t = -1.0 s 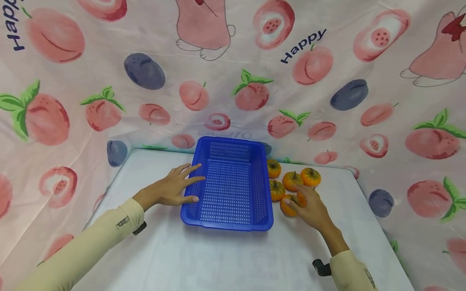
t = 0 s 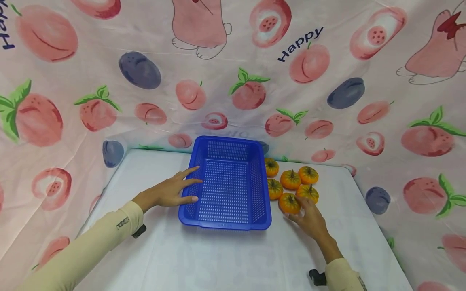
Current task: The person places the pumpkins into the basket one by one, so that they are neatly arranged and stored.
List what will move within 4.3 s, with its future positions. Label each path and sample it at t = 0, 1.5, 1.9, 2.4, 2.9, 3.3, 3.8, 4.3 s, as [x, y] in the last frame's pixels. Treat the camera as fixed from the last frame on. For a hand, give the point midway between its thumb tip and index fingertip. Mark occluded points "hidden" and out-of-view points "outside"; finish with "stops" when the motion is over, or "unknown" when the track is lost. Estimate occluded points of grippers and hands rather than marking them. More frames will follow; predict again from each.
small orange pumpkin: [289, 204] [290, 202] [290, 202] [294, 192] [284, 181] [274, 178] [261, 169] [249, 161]
right hand: [292, 205] [292, 201] [293, 201] [296, 192] [287, 180] [276, 178] [263, 168] [251, 160]

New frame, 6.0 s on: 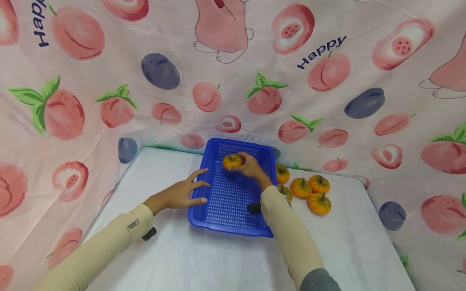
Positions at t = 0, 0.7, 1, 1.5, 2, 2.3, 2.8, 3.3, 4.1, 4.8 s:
small orange pumpkin: [232, 162] [225, 166] stops
right hand: [234, 161] [228, 164] [227, 165] [228, 165] [227, 165] [229, 159] [238, 154] [267, 160] [306, 178] [322, 198]

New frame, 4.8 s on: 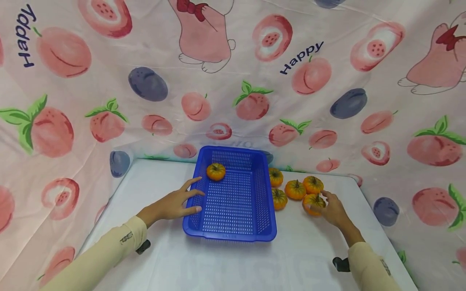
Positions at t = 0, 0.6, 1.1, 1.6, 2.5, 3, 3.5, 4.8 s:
small orange pumpkin: [314, 205] [314, 203] [314, 204] [314, 204] [315, 202] [314, 195] [308, 190] [269, 175]
right hand: [315, 198] [315, 203] [315, 203] [315, 203] [317, 203] [314, 196] [307, 188] [269, 175]

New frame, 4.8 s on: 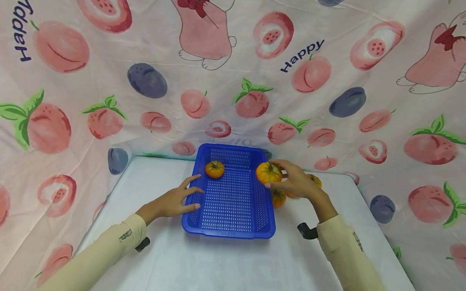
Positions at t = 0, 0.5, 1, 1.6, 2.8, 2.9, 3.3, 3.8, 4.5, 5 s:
small orange pumpkin: [269, 173] [256, 170] [245, 170] [234, 170] [218, 178] [218, 179] [214, 182] [213, 185] stops
right hand: [269, 173] [256, 169] [246, 169] [234, 168] [219, 175] [218, 176] [215, 179] [214, 182] stops

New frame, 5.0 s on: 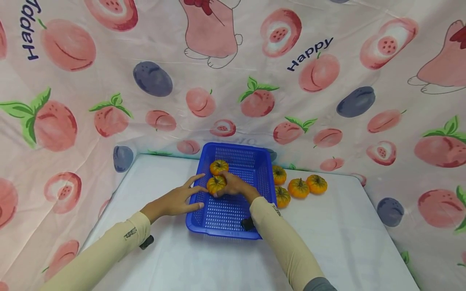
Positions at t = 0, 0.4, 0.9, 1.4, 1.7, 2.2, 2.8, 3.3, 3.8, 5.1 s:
small orange pumpkin: [282, 197] [282, 197] [282, 197] [282, 197] [282, 197] [282, 197] [282, 197] [281, 196] [282, 194] [290, 188]
right hand: [217, 183] [217, 184] [220, 182] [227, 169] [238, 164] [266, 166] [285, 185] [283, 193] [281, 194] [290, 186]

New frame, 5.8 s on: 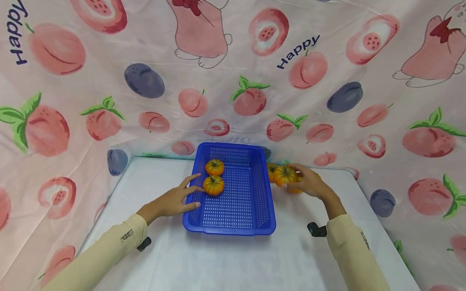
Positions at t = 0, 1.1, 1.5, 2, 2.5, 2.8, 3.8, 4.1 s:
small orange pumpkin: [285, 175] [259, 166] [247, 167] [239, 168] [235, 169] [233, 171] [229, 175] [227, 179]
right hand: [286, 175] [259, 164] [248, 165] [240, 166] [236, 168] [234, 170] [230, 173] [228, 178]

